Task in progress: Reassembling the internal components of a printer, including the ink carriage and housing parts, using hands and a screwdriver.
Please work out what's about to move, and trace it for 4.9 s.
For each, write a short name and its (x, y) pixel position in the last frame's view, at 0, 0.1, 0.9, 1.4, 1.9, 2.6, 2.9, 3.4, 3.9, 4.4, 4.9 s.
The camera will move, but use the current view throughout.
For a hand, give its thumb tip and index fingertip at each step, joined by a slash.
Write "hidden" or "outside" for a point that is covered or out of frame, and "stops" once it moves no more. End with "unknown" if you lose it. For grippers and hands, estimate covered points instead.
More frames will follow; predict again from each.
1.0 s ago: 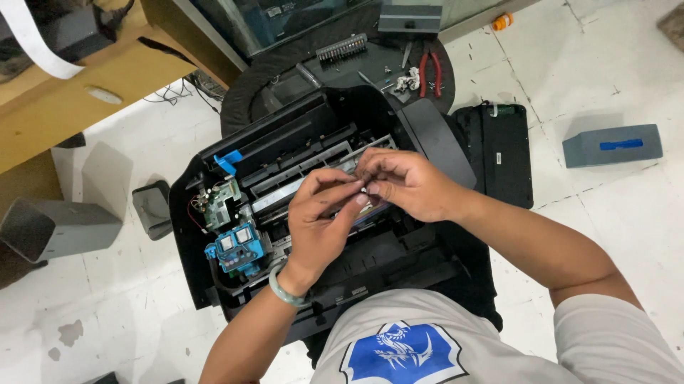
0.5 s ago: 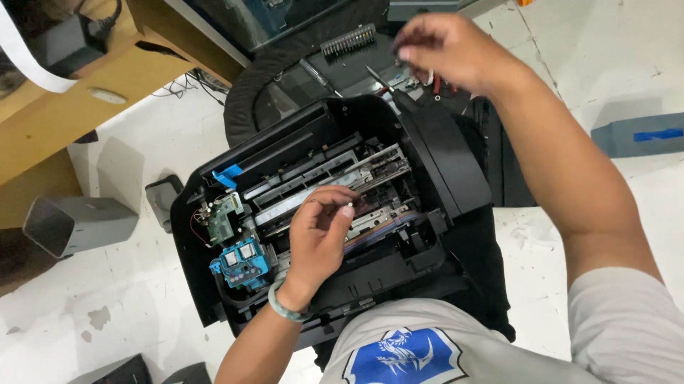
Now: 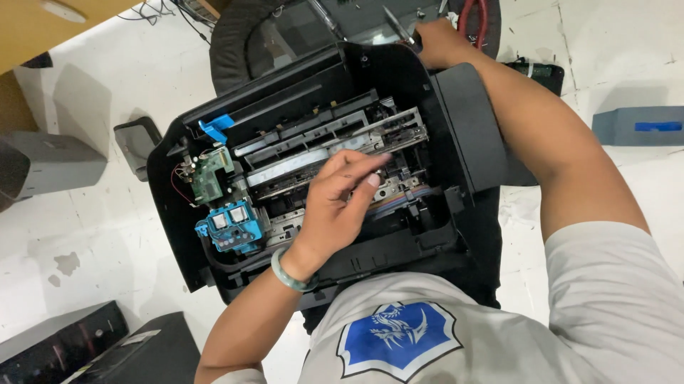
screwdriver with silver shaft and black handle: (407, 36) (416, 28) (536, 182) (505, 207) (502, 203) (501, 203) (500, 202) (496, 203) (500, 201) (497, 205) (502, 215)
small silver screw: (378, 173) (388, 187) (412, 202) (405, 206) (404, 202) (402, 199) (403, 199) (403, 202) (404, 197) stops
left hand: (375, 179)/(386, 161) (385, 187)/(400, 174) (404, 207)/(407, 203) (398, 208)/(403, 199) (399, 208)/(405, 195) (395, 201)/(404, 191) (397, 202)/(404, 191) (397, 202)/(405, 192) (397, 200)/(405, 189) stops
right hand: (407, 56)/(420, 43) (411, 46)/(423, 31) (565, 202)/(547, 183) (539, 235)/(516, 207) (535, 229)/(510, 203) (533, 232)/(508, 199) (531, 232)/(507, 200) (526, 230)/(503, 201) (531, 233)/(506, 201) (531, 236)/(505, 207) (534, 243)/(517, 216)

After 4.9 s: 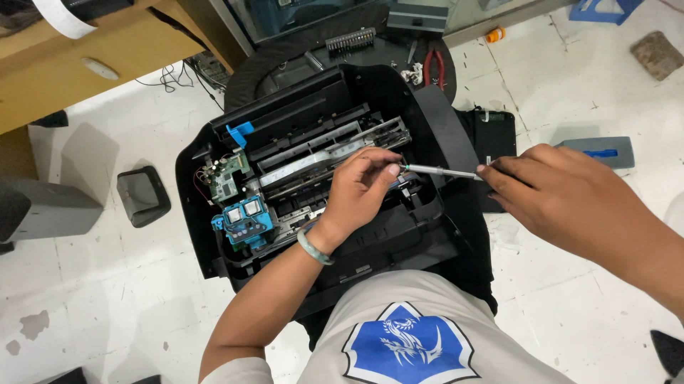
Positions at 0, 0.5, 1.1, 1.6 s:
screwdriver with silver shaft and black handle: (477, 176) (485, 171) (488, 146) (470, 149)
left hand: (396, 167)/(399, 159) (392, 166)/(402, 156) (421, 201)/(429, 186) (431, 217)/(435, 182)
right hand: (505, 192)/(487, 169) (531, 181)/(502, 164) (532, 120)/(554, 153) (514, 135)/(528, 157)

